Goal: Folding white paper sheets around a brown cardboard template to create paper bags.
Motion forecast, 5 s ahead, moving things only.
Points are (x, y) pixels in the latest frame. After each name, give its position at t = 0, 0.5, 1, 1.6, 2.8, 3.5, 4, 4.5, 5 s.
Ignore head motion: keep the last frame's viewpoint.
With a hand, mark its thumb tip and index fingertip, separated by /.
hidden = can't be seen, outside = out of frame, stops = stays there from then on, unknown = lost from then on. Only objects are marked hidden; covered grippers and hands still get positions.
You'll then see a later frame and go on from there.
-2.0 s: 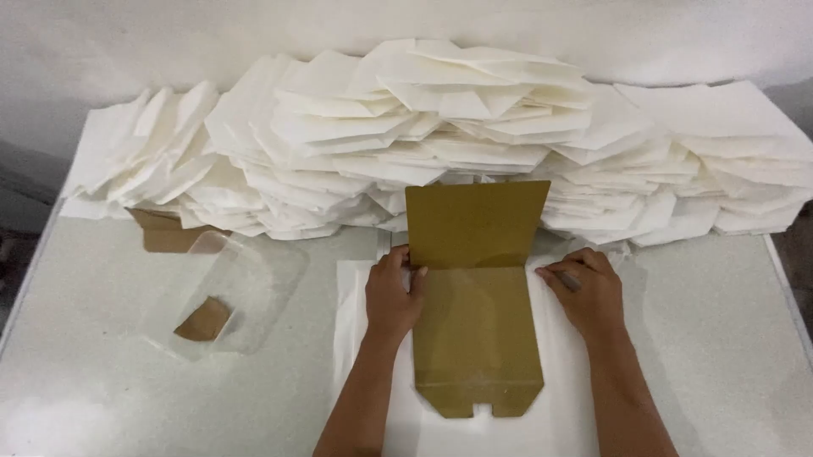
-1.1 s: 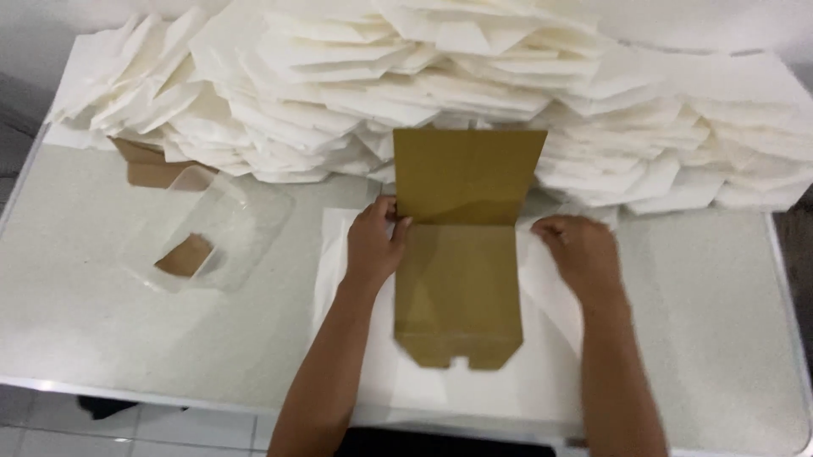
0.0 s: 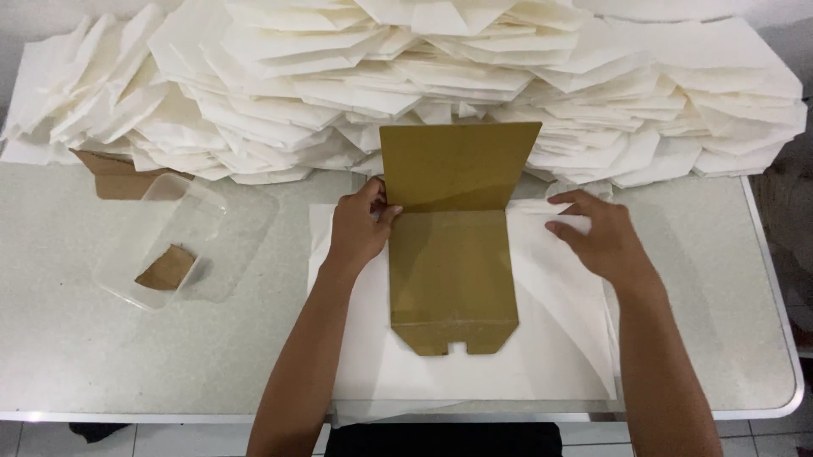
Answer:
brown cardboard template: (452, 236) (456, 235) (459, 233) (459, 236) (453, 213) (454, 210) stops
white paper sheet: (473, 308) (476, 308) (475, 308) (476, 305) (466, 308) (460, 306) stops
left hand: (400, 203)/(390, 200) (403, 203)/(394, 204) (404, 203)/(398, 199) (403, 205)/(396, 204) (408, 205)/(396, 205) (405, 207)/(397, 206) (403, 209)/(396, 205) (387, 228)/(376, 189) (374, 244)/(363, 208)
right hand: (555, 223)/(553, 202) (568, 209)/(570, 203) (554, 212)/(563, 217) (573, 221)/(586, 203) (448, 258)/(440, 238) (471, 253)/(445, 238) (464, 237)/(491, 201) (465, 236)/(485, 207) (465, 235)/(486, 207)

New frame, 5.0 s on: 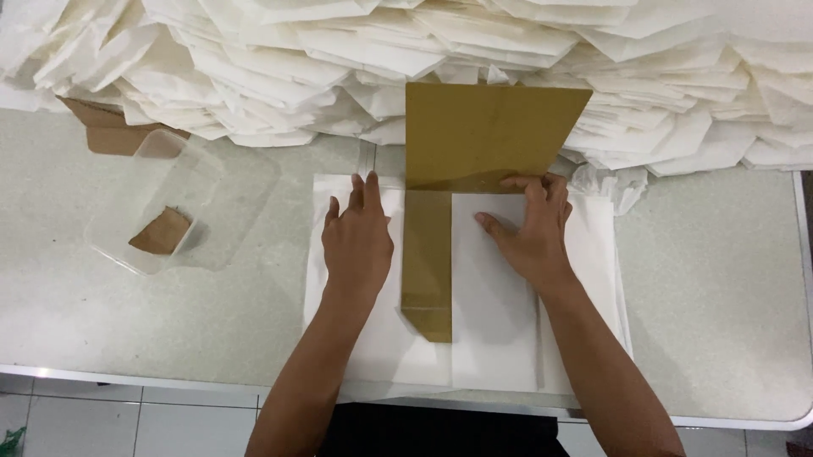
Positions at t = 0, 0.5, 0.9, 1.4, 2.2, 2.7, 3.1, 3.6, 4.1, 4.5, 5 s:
brown cardboard template: (471, 185) (471, 185) (471, 186) (471, 186) (481, 155) (481, 150) (483, 145) stops
left hand: (379, 219)/(369, 180) (389, 225)/(368, 193) (378, 227)/(345, 191) (430, 224)/(421, 201) (456, 231)/(459, 210) (458, 239)/(464, 236) (401, 209)/(399, 208) (398, 237)/(393, 243) (397, 203)/(392, 209) (399, 228)/(393, 238) (398, 262)/(391, 274)
right hand: (478, 217)/(504, 187) (479, 215)/(506, 187) (479, 216)/(506, 188) (478, 216)/(507, 185) (486, 206)/(507, 185) (472, 199)/(507, 184) stops

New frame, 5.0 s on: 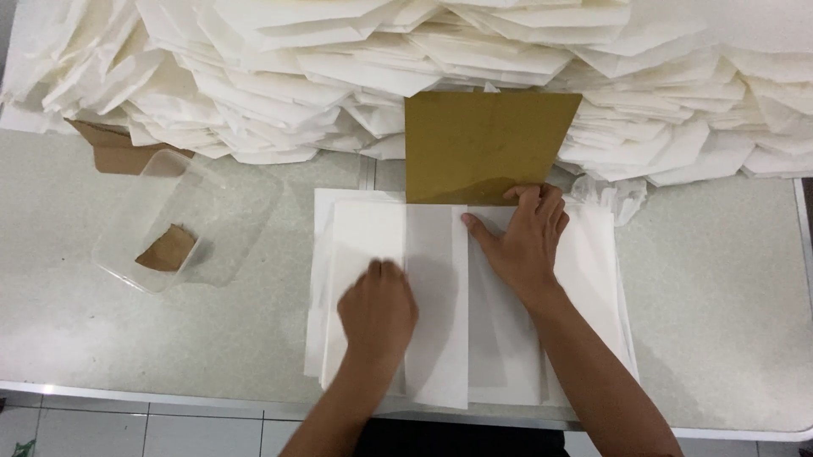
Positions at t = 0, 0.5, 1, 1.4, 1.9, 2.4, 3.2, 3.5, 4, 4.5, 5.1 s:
left hand: (399, 277)/(393, 288) (400, 218)/(395, 224) (399, 313)/(396, 320) (406, 222)/(401, 230) (464, 235)/(466, 230) (465, 234)/(472, 229) (466, 232)/(472, 230) (467, 231)/(472, 229) (467, 234)/(473, 230) (467, 233)/(472, 229) (461, 239)/(470, 230)
right hand: (470, 217)/(510, 200) (468, 219)/(509, 202) (465, 221)/(512, 204) (470, 219)/(510, 202) (489, 214)/(512, 201) (536, 248)/(543, 254) (540, 272)/(544, 280) (541, 230)/(543, 239) (541, 286)/(543, 297) (538, 207)/(542, 215) (540, 316)/(540, 326)

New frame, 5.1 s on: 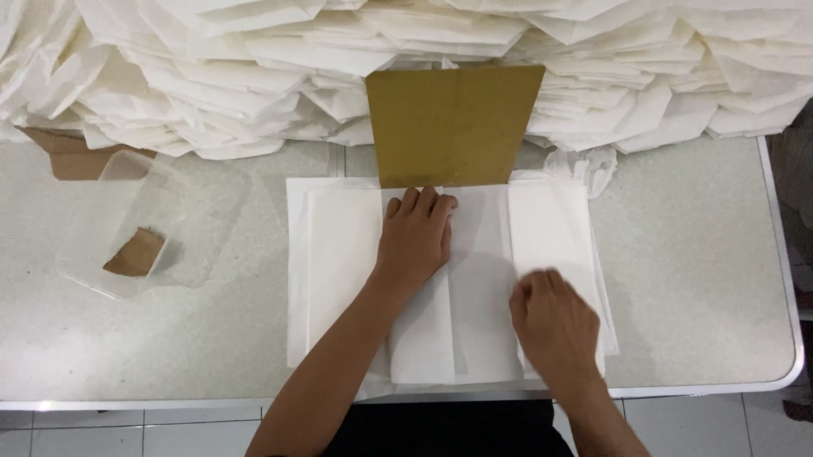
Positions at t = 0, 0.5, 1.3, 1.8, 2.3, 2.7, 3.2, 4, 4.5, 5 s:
brown cardboard template: (451, 131) (453, 132) (451, 222) (449, 226) (454, 233) (445, 218) (440, 289) (451, 309) (452, 303) (451, 300)
white paper sheet: (452, 284) (453, 286) (460, 319) (452, 334) (452, 347) (473, 360) (569, 166) (429, 194) (435, 189) (439, 182)
left hand: (440, 219)/(448, 209) (447, 217)/(446, 217) (477, 320)/(466, 295) (415, 307)/(425, 287) (396, 286)/(392, 261) (398, 291)/(384, 282) (400, 308)/(396, 285) (383, 234)/(372, 218) (400, 220)/(379, 201) (406, 218)/(390, 203)
right hand: (522, 289)/(523, 299) (499, 186)/(522, 152) (514, 249)/(509, 215) (536, 239)/(524, 226) (513, 231)/(518, 203) (526, 222)/(520, 183) (430, 215)/(435, 215) (448, 247)/(460, 243) (471, 202)/(487, 190) (479, 197)/(492, 184)

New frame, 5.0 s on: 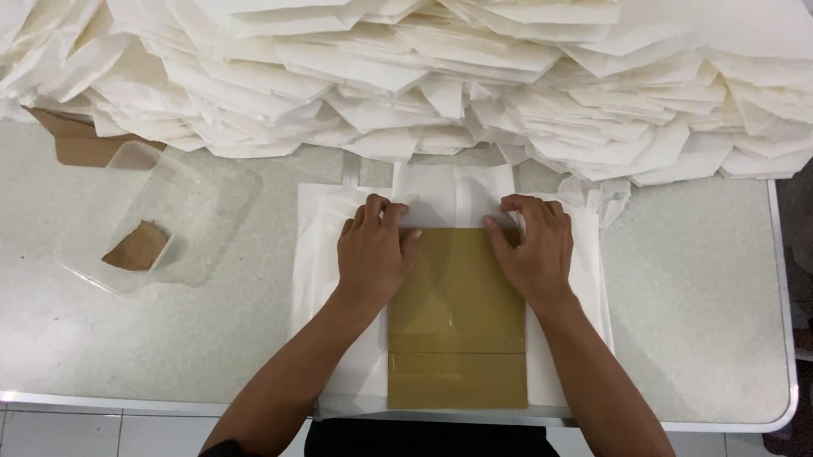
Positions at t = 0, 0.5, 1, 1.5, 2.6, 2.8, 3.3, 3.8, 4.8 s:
white paper sheet: (453, 201) (453, 202) (455, 204) (454, 206) (460, 205) (460, 206) (458, 216) (458, 228) (456, 231)
left hand: (416, 232)/(400, 215) (412, 235)/(401, 218) (424, 233)/(421, 215) (433, 229)/(444, 215) (427, 227)/(433, 212) (431, 227)/(430, 211) (440, 242)/(443, 238) (450, 269)/(451, 271) (453, 259)/(468, 234)
right hand: (491, 217)/(505, 205) (484, 224)/(507, 210) (486, 227)/(498, 211) (468, 235)/(485, 201) (484, 239)/(524, 188) (487, 238)/(502, 219) (486, 246)/(485, 235) (487, 249)/(476, 246) (467, 296)/(457, 290)

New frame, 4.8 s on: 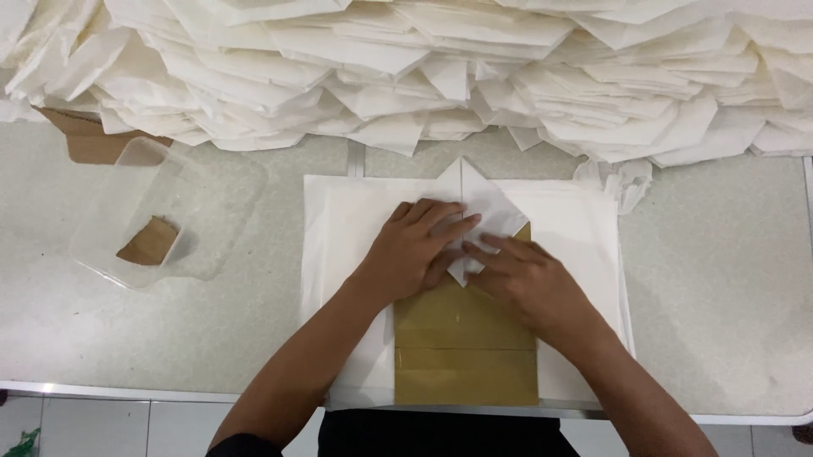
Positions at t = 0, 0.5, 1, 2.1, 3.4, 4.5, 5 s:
left hand: (461, 249)/(476, 222) (465, 271)/(484, 233) (464, 273)/(482, 233) (456, 253)/(479, 234) (403, 223)/(398, 218) (471, 297)/(461, 289) (405, 234)/(388, 234)
right hand: (477, 286)/(466, 280) (527, 220)/(528, 217) (533, 222)/(542, 223) (469, 282)/(481, 274) (454, 218)/(458, 199) (452, 216)/(459, 209) (454, 216)/(453, 215)

